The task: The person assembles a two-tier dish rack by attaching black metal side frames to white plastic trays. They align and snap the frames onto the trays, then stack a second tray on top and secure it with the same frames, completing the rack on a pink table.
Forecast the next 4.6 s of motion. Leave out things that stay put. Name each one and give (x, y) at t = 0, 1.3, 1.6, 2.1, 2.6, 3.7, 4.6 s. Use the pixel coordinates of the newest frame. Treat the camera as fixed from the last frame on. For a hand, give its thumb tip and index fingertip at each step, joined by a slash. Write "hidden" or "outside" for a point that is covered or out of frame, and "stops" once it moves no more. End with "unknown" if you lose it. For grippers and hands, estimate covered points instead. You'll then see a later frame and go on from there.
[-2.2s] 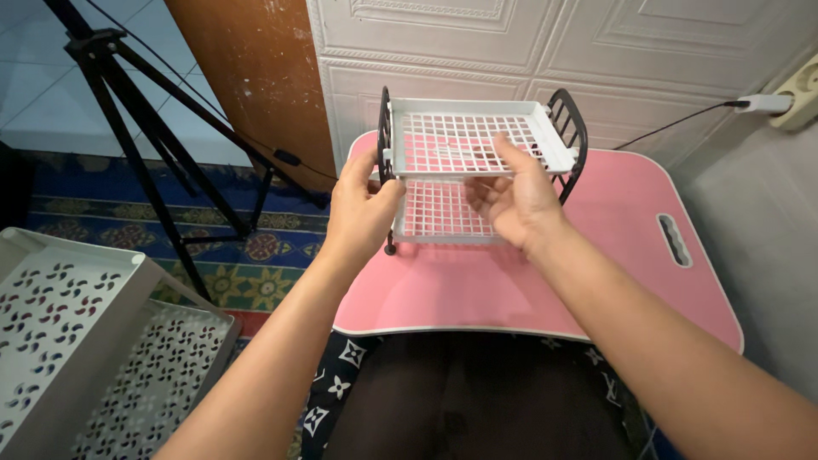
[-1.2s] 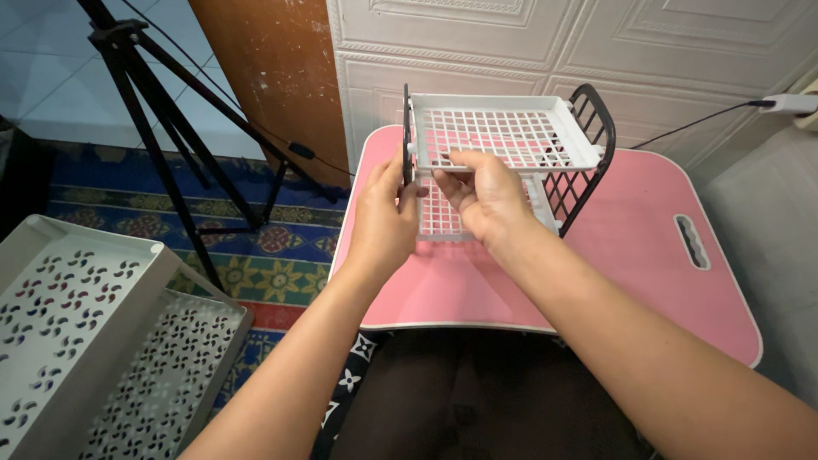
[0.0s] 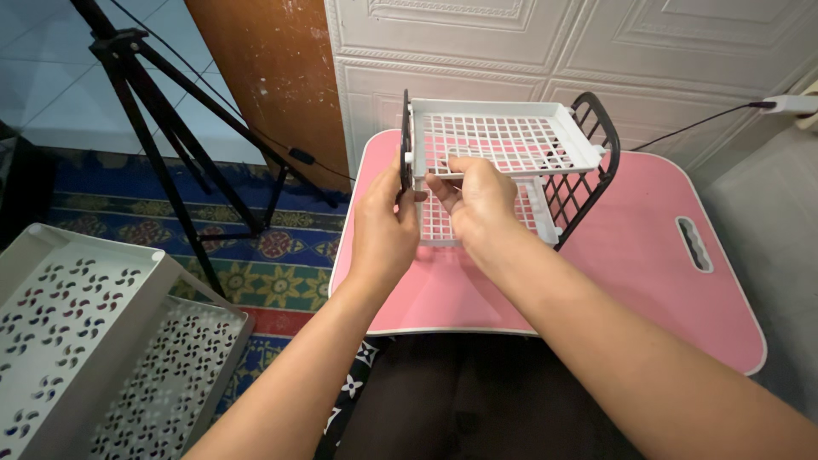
black lattice side frame: (406, 158) (417, 154) (417, 152) (416, 157) (411, 159) (405, 176) (409, 174)
left hand: (408, 196)/(409, 146) (416, 200)/(413, 147) (413, 205)/(416, 149) (426, 208)/(429, 162) (429, 172)/(417, 141) (401, 150)/(412, 164) (403, 141)/(421, 161)
right hand: (454, 160)/(453, 162) (434, 158)/(433, 164) (432, 158)/(432, 165) (428, 163)/(426, 178) (450, 154)/(431, 193) (421, 200)/(412, 153) (431, 198)/(416, 161)

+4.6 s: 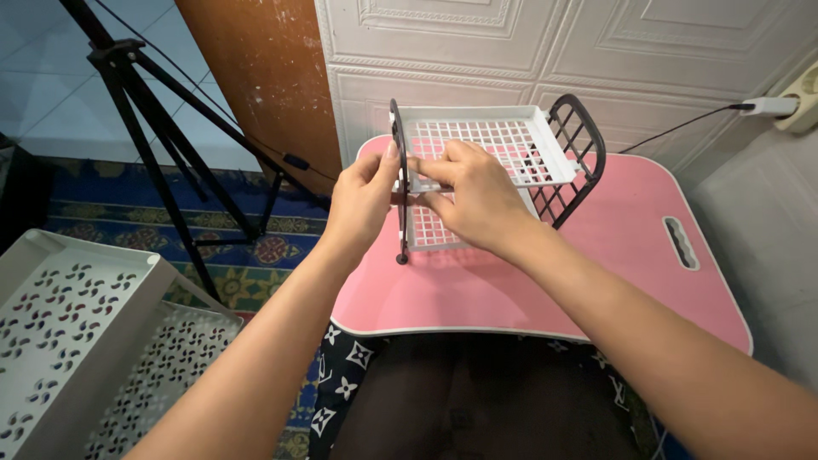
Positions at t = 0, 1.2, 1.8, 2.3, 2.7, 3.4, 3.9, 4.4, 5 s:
black lattice side frame: (571, 172) (571, 172) (571, 172) (571, 172) (594, 185) (600, 184) (589, 188) (580, 188) (578, 188)
left hand: (394, 145)/(411, 165) (410, 127)/(407, 145) (410, 127)/(410, 145) (413, 132)/(397, 135) (529, 180)/(498, 118) (515, 191)/(555, 139) (509, 199)/(547, 149) (509, 203)/(546, 153) (510, 196)/(541, 148)
right hand: (421, 200)/(406, 164) (408, 114)/(405, 115) (412, 124)/(409, 119) (548, 92)/(549, 81) (587, 117)/(581, 129) (595, 114)/(585, 126) (594, 113)/(579, 133) (575, 128)/(571, 136) (568, 125)/(558, 122)

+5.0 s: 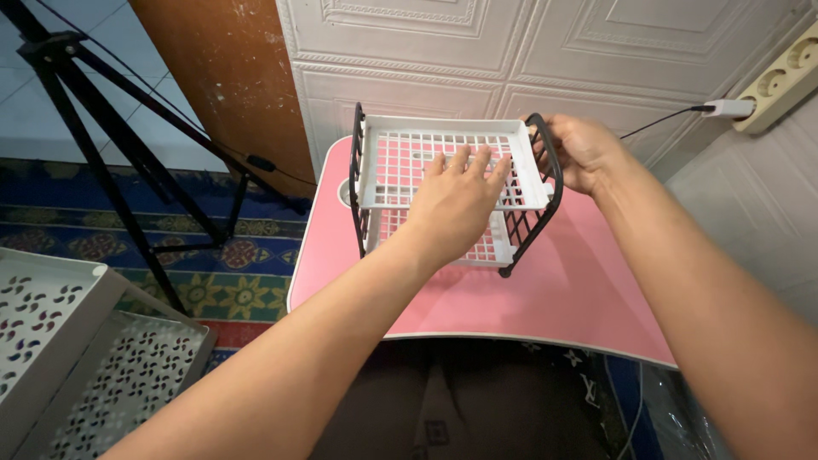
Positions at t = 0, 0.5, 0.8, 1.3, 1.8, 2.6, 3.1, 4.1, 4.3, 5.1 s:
black lattice side frame: (537, 194) (537, 193) (537, 194) (537, 194) (545, 197) (552, 198) (547, 196) (552, 198) (558, 201) (558, 201)
left hand: (474, 201)/(504, 152) (480, 202)/(501, 153) (479, 205)/(499, 158) (475, 215)/(498, 161) (476, 215)/(506, 154) (492, 224)/(537, 169) (502, 212)/(541, 165) (510, 232)/(535, 176) (493, 193)/(505, 149) (367, 124)/(394, 139)
right hand: (533, 127)/(523, 124) (538, 127)/(526, 124) (545, 124)/(528, 124) (530, 131)/(527, 125) (575, 145)/(557, 151) (567, 172)/(552, 170) (568, 175)/(552, 175) (560, 185)/(548, 187) (571, 171)/(556, 179) (553, 117)/(513, 138)

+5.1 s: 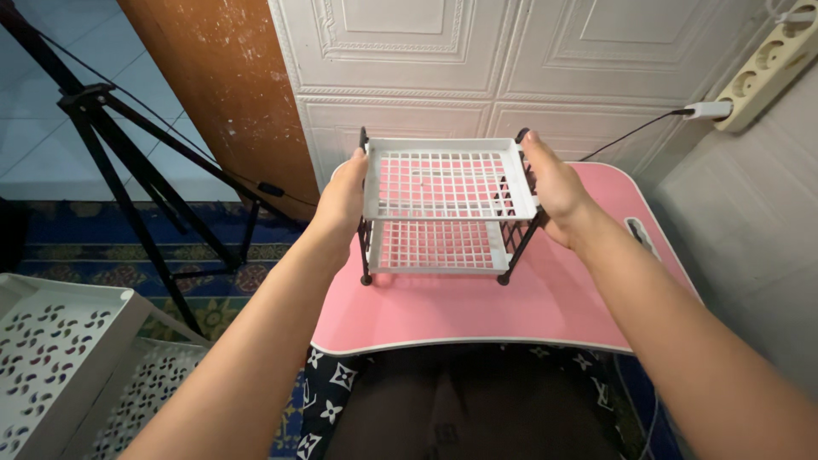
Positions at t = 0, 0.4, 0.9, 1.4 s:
white plastic grid tray: (447, 180) (451, 182) (516, 170) (513, 178)
black lattice side frame: (363, 204) (367, 206) (428, 191) (429, 199)
black lattice side frame: (528, 208) (532, 208) (597, 203) (587, 208)
white plastic grid tray: (437, 244) (437, 244) (494, 237) (496, 241)
left hand: (362, 153)/(388, 163) (371, 152)/(401, 167) (435, 136)/(444, 149) (437, 146)/(440, 160)
right hand: (532, 134)/(498, 155) (537, 138)/(502, 162) (608, 124)/(576, 145) (602, 136)/(564, 153)

